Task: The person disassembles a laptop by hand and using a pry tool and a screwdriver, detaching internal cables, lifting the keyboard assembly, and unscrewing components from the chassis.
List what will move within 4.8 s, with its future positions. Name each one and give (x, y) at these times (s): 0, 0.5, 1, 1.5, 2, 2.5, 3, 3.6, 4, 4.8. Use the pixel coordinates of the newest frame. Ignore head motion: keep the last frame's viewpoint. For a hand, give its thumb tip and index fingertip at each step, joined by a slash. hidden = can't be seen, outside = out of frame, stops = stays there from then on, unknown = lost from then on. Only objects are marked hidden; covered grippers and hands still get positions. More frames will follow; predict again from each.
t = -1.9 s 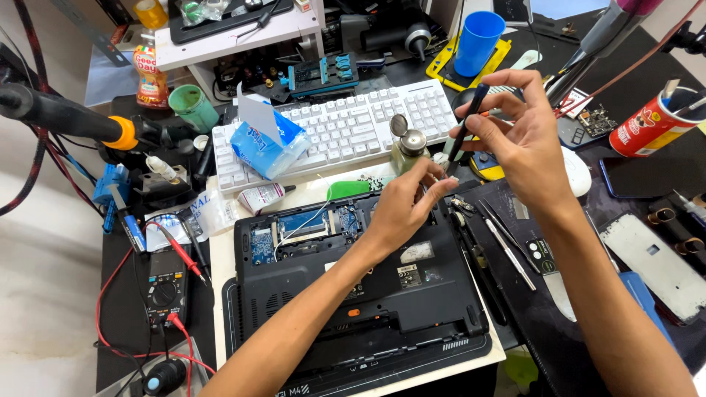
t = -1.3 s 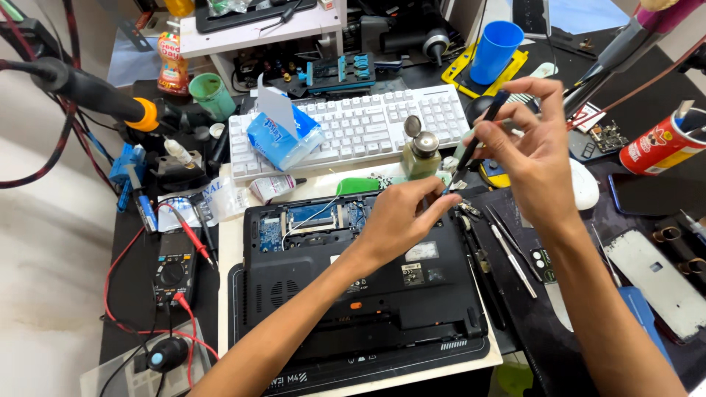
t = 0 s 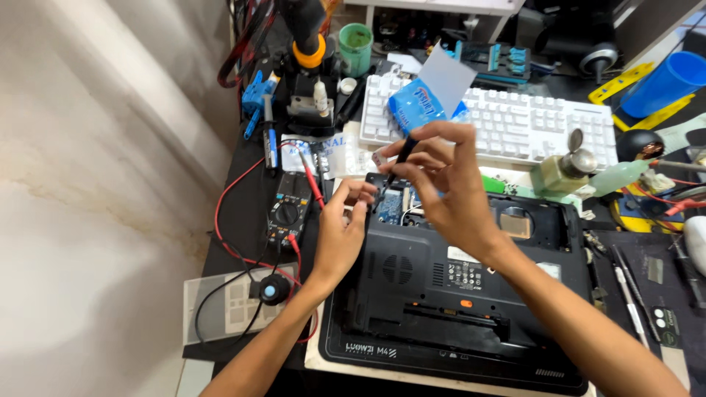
black precision screwdriver: (398, 165) (384, 177) (387, 179) (383, 163) (392, 168) (387, 164) (392, 168) (393, 175) (383, 174) (424, 140)
left hand: (363, 200)/(372, 190) (373, 212)/(372, 198) (374, 213)/(370, 202) stops
right hand: (404, 170)/(421, 137) (382, 175)/(403, 142) (381, 162)/(402, 149) (382, 156)/(392, 140) (385, 158)/(399, 136) (379, 168)/(389, 145) (388, 161)/(397, 138) (385, 160)/(399, 138) (382, 174)/(385, 151) (433, 137)/(457, 97)

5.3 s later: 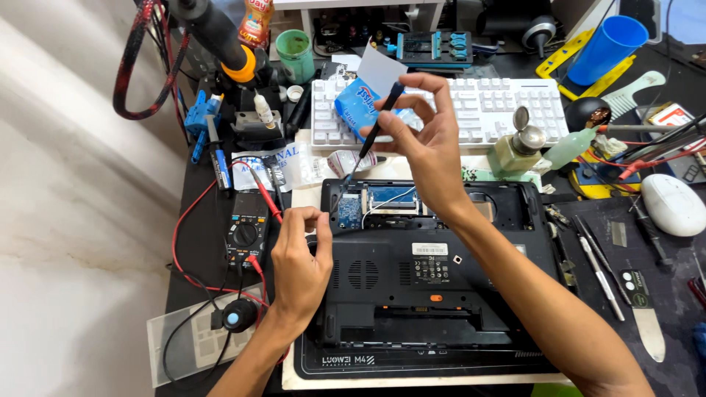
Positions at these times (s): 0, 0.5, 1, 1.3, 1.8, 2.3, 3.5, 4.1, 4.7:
black precision screwdriver: (371, 136) (353, 155) (352, 155) (353, 158) (351, 162) (349, 166) (351, 176) (347, 162) (349, 165)
left hand: (324, 217)/(318, 216) (338, 222)/(326, 218) (336, 218)/(328, 219) (337, 219)/(332, 221) (342, 223)/(336, 225) (349, 226)/(331, 230) (327, 213)/(314, 221) (322, 212)/(318, 209) (329, 215)/(324, 216)
right hand: (384, 116)/(402, 81) (358, 141)/(368, 105) (358, 141)/(369, 107) (356, 144)/(368, 108) (352, 149)/(363, 112) (350, 153)/(360, 117) (340, 159)/(346, 121) (348, 152)/(344, 117) (349, 166)/(336, 133)

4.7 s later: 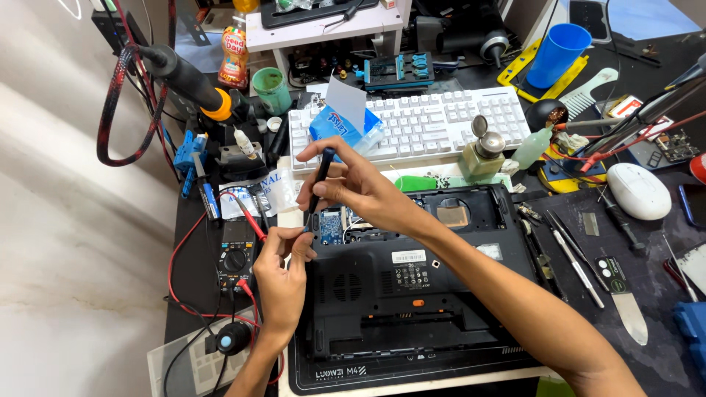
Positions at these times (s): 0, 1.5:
left hand: (309, 236)/(305, 237) (308, 236)/(315, 226)
right hand: (317, 189)/(303, 160) (317, 191)/(303, 179)

